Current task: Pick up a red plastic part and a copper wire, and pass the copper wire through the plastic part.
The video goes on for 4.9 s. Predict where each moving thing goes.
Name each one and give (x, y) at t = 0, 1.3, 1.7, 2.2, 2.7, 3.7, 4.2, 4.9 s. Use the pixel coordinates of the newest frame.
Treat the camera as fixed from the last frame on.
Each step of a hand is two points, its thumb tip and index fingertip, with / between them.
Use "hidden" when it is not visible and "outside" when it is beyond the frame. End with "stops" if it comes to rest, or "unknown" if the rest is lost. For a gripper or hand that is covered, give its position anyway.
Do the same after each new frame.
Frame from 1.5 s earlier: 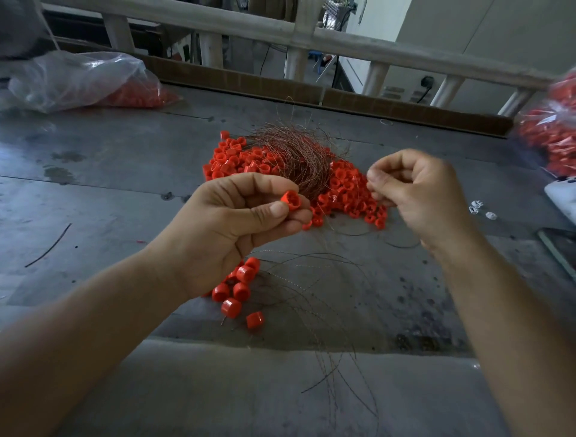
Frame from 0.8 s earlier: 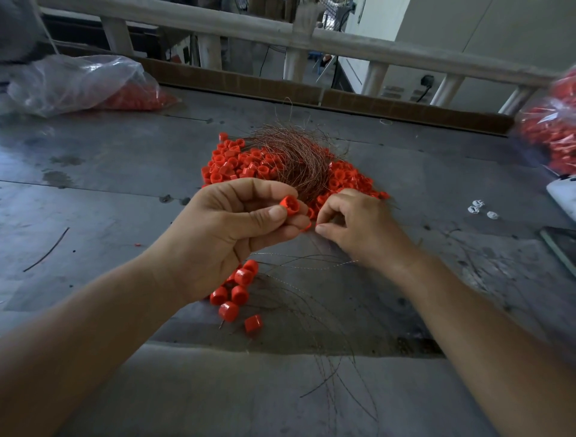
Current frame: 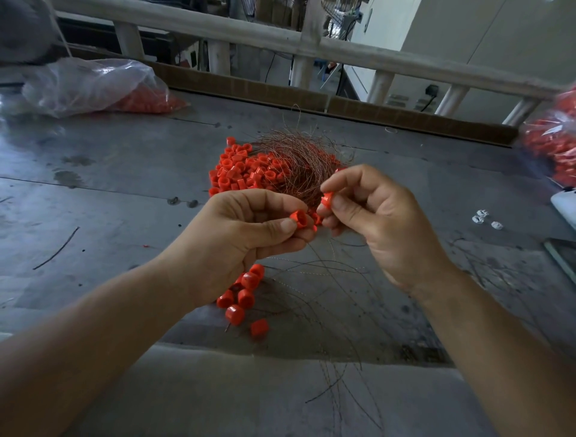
red plastic cap: (299, 219) (299, 227) (300, 231) (298, 229) (297, 231) (306, 236) hidden hidden
red plastic insert: (328, 199) (305, 226) (305, 231) (302, 229) hidden hidden hidden hidden
thin copper wire: (322, 263) (315, 273) (317, 277) (311, 277) (304, 282) (317, 302) (321, 298) (322, 293)
left hand: (293, 231)/(314, 219) (300, 239)/(314, 218) (302, 244)/(320, 225) (298, 242)/(315, 223) (296, 246)/(323, 226) (312, 247)/(319, 197) (312, 248)/(334, 204) (319, 239)/(319, 193)
right hand: (325, 202)/(319, 193) (297, 236)/(298, 206) (297, 243)/(296, 217) (296, 240)/(295, 215) (294, 241)/(295, 218) (289, 240)/(286, 235) (284, 240)/(290, 244) (276, 264)/(285, 226)

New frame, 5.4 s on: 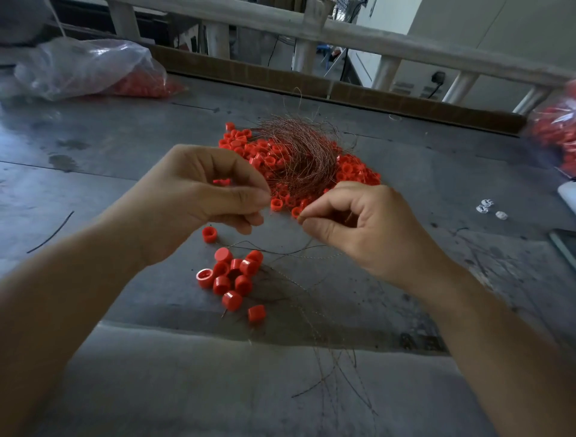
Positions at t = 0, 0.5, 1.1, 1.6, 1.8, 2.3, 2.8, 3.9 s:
red plastic cap: hidden hidden hidden hidden hidden (310, 217) (322, 242) (295, 199)
left hand: (272, 222)/(269, 203) (221, 177)/(225, 169) (224, 180)/(222, 176) (288, 210)/(300, 192) (289, 213)/(304, 195) (315, 233)/(324, 210) (327, 263)/(338, 235) (298, 221)/(306, 192)
right hand: (296, 225)/(292, 223) (277, 253)/(286, 251) (324, 187)/(322, 196) (329, 182)/(329, 192) (336, 175)/(336, 188) (320, 201)/(308, 178) (302, 221)/(289, 207) (318, 186)/(321, 183)

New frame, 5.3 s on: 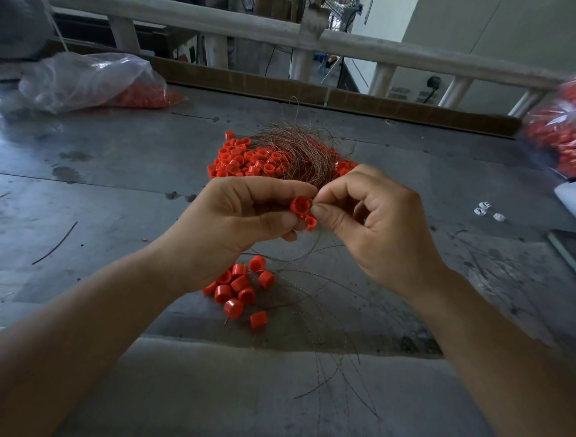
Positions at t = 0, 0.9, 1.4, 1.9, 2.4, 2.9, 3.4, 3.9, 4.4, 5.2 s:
red plastic cap: (301, 205) (296, 199) (299, 203) (299, 208) (301, 211) (301, 213) (299, 211) (298, 218) stops
thin copper wire: (313, 246) (315, 246) (313, 247) (313, 246) (314, 247) (313, 248) (310, 247) (308, 256) (306, 259) (306, 260)
red plastic insert: hidden hidden hidden hidden (360, 219) (334, 205) (308, 208) (305, 218) (300, 219) (300, 220)
left hand: (295, 223)/(321, 186) (288, 215)/(311, 191) (299, 223)/(316, 201) (291, 223)/(311, 202) (291, 225)/(313, 207) (294, 227)/(316, 208) (295, 223)/(305, 209) (295, 229)/(306, 215) (293, 231)/(304, 216) (292, 233)/(308, 221)
right hand: (308, 205)/(311, 206) (318, 205)/(314, 196) (302, 217)/(322, 199) (365, 205)/(359, 201) (352, 220)/(352, 213) (323, 222)/(323, 196) (306, 223)/(301, 198) (294, 232)/(293, 207) (294, 225)/(295, 196) (293, 227)/(295, 198)

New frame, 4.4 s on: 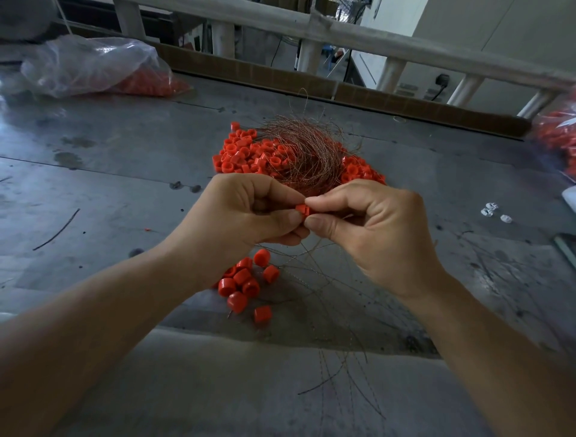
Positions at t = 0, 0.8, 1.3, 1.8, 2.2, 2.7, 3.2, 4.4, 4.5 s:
red plastic cap: (301, 211) (302, 211) (308, 216) (307, 220) (308, 227) (306, 229) hidden (252, 271) (252, 271)
thin copper wire: (311, 252) (312, 253) (313, 262) (318, 271) (309, 285) (305, 280) (313, 247) hidden hidden
left hand: (300, 222)/(310, 207) (299, 225)/(315, 213) (312, 232)/(318, 218) (331, 241)/(323, 179) (330, 256)/(329, 174) (322, 211)/(333, 182) (256, 205)/(279, 190) (255, 198)/(259, 194) (254, 196)/(256, 182)
right hand: (299, 217)/(302, 187) (299, 219)/(302, 189) (298, 224)/(292, 173) (294, 221)/(293, 217) (296, 227)/(293, 230) (284, 246)/(290, 196) (309, 214)/(310, 221) (364, 165)/(366, 173) (366, 163)/(369, 172)

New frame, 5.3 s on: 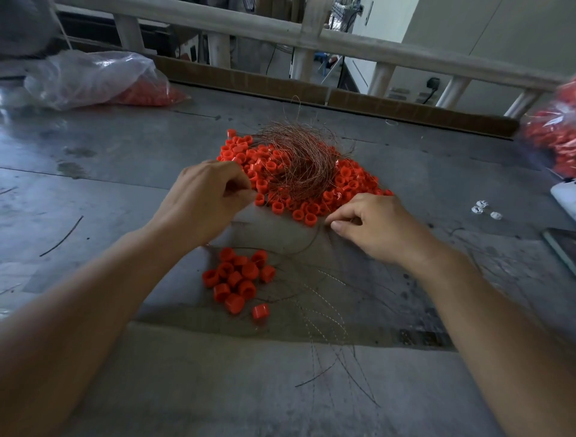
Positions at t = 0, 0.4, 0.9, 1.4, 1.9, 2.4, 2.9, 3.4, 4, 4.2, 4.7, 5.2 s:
left hand: (253, 188)/(250, 189) (258, 188)/(258, 187) (270, 208)/(269, 200) (276, 213)/(282, 200) (313, 221)/(324, 217) (294, 215)/(300, 189) (291, 216)/(297, 189) (287, 207)/(297, 185) (287, 215)/(303, 181) (288, 210)/(308, 178) (286, 204)/(306, 183) (281, 208)/(308, 186)
right hand: (328, 218)/(321, 217) (326, 218)/(323, 218) (327, 216)/(350, 243) (339, 195)/(330, 179) (283, 218)/(297, 155) (330, 176)/(330, 178) (312, 187)/(317, 192) (315, 190)/(302, 186) (311, 197)/(311, 203) (314, 194)/(314, 202) stops

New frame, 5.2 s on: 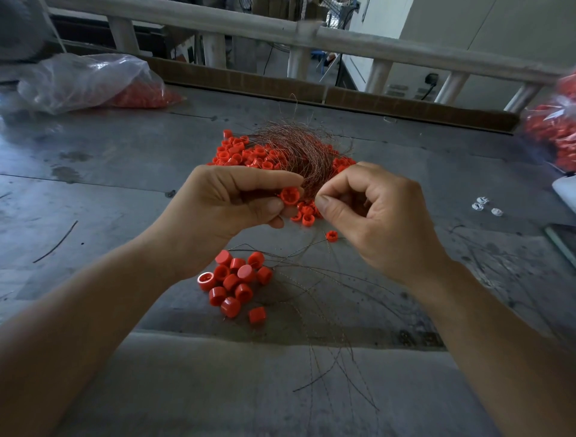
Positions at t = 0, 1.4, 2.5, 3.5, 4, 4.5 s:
red plastic cap: (290, 196) (290, 198) (292, 209) (289, 212) (292, 213) (293, 232)
thin copper wire: (311, 243) (308, 243) (307, 246) (303, 248) (305, 250) (305, 268)
red plastic insert: hidden hidden (307, 208) (293, 212) (295, 213) (298, 232)
left hand: (279, 212)/(307, 189) (280, 215)/(305, 194) (287, 223)/(308, 209) (288, 226)/(309, 209) (288, 227)/(311, 209) (291, 243)/(307, 198)
right hand: (315, 197)/(314, 206) (351, 201)/(351, 202) (297, 223)/(296, 198) (287, 220)/(288, 196) (287, 217)/(292, 201) (281, 242)/(268, 207)

